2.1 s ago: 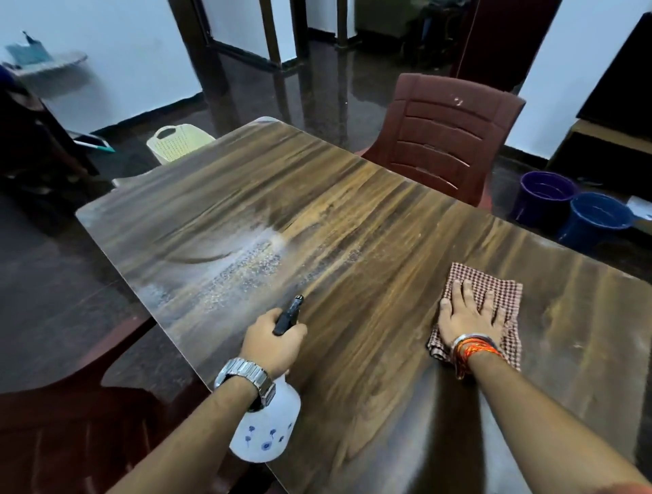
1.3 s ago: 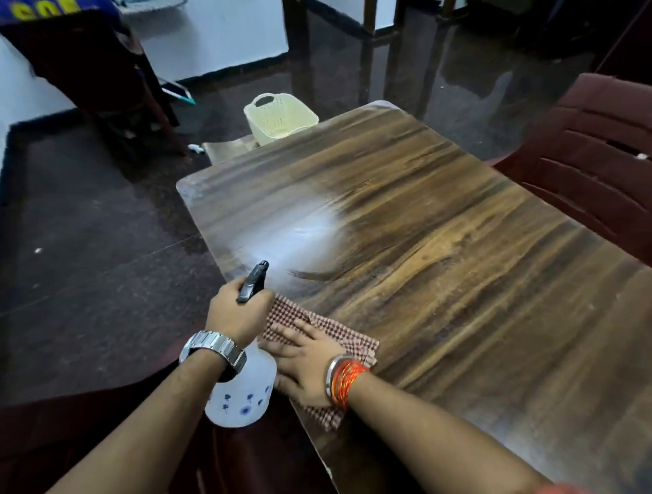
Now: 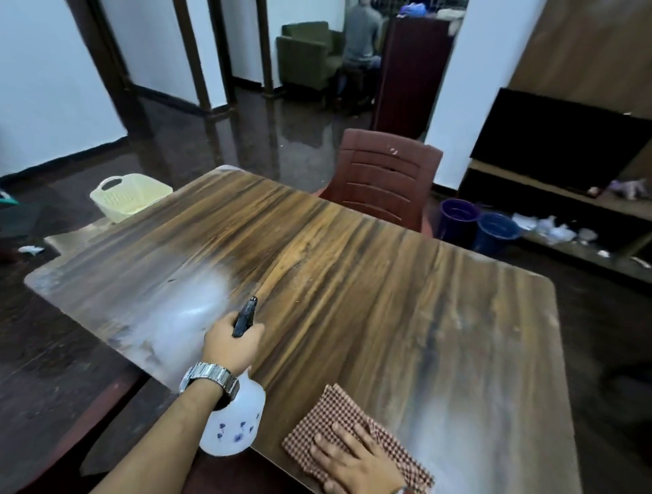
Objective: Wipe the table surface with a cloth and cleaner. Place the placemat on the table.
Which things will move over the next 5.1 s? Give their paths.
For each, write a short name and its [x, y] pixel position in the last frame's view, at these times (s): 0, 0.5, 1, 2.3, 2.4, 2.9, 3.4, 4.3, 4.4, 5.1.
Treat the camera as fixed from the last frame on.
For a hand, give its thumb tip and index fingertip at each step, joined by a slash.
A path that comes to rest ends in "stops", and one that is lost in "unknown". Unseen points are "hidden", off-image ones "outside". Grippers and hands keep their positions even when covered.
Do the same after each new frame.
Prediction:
white spray bottle with black nozzle: [235, 407] outside outside outside outside [26, 167] [104, 172] [105, 183] stops
red checkered cloth: [348, 440] outside outside outside outside [75, 180] [125, 185] [140, 200] stops
grey-brown woven placemat: [77, 238] [77, 238] [77, 238] [77, 238] [77, 238] [77, 238] [77, 238] [77, 238] [77, 238] [88, 225]
left hand: [259, 331]/[250, 335] [243, 458]/[218, 435] outside outside outside [44, 165]/[52, 152] [112, 172]/[120, 163] [93, 188]/[104, 182] [84, 196]/[91, 192] [69, 235]/[66, 226]
right hand: [328, 485]/[317, 448] [322, 456]/[330, 432] outside outside outside [81, 169]/[87, 169] [133, 174]/[140, 175] [114, 191]/[112, 196] [107, 203]/[102, 207] [90, 249]/[107, 249]

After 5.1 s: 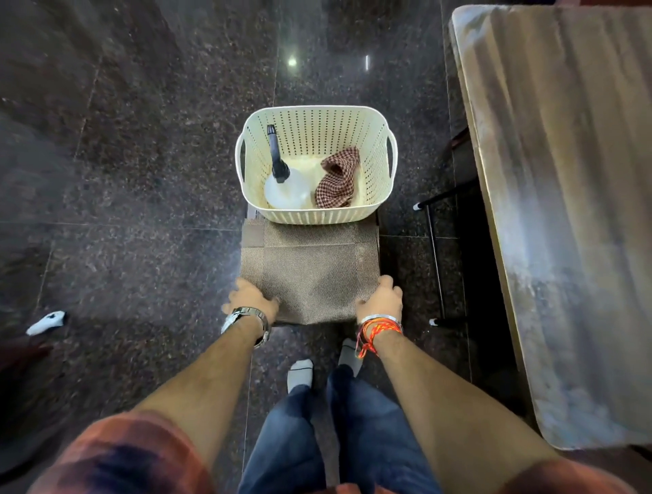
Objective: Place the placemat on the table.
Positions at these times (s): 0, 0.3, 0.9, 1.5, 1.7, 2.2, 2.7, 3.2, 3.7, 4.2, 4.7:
grey-brown woven placemat: [310, 269] [323, 266] [634, 283] outside outside outside outside outside outside outside outside
left hand: [278, 300]/[243, 289] [312, 298]/[304, 286] outside outside outside outside outside outside outside outside [437, 279]/[407, 237]
right hand: [361, 301]/[378, 284] [353, 301]/[366, 287] outside outside outside outside outside outside outside outside [489, 274]/[502, 221]

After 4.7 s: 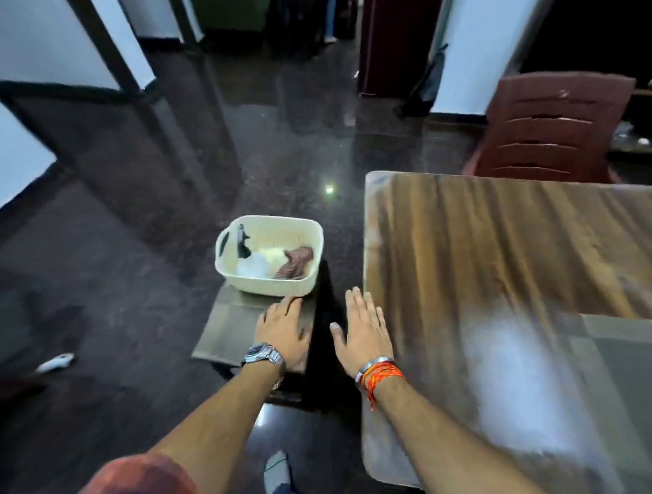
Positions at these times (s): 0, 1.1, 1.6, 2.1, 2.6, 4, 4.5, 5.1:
grey-brown woven placemat: [242, 328] [251, 319] [123, 294] [157, 163] [258, 115] [511, 124] [576, 173] [583, 202]
left hand: [310, 325]/[298, 296] [212, 333]/[200, 327] [136, 271]/[134, 272] [159, 149]/[157, 151] [272, 100]/[272, 101] [542, 111]/[584, 108] [611, 167]/[628, 166] [585, 204]/[611, 209]
right hand: [335, 322]/[349, 288] [278, 336]/[300, 326] [143, 275]/[157, 266] [177, 157]/[189, 148] [278, 110]/[290, 106] [559, 137]/[563, 149] [621, 188]/outside [596, 198]/[625, 215]

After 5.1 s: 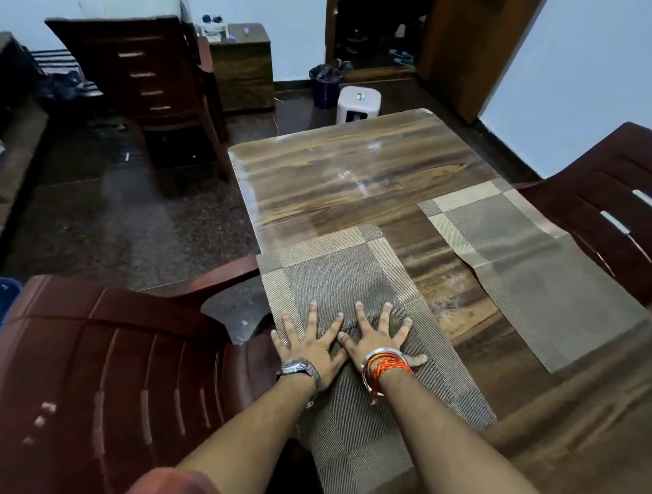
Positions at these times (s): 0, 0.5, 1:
grey-brown woven placemat: [365, 351] [365, 336] [367, 332]
left hand: [350, 344]/[339, 311] [354, 329]/[340, 297] [355, 325]/[343, 294]
right hand: [337, 331]/[357, 300] [340, 316]/[358, 287] [342, 311]/[362, 284]

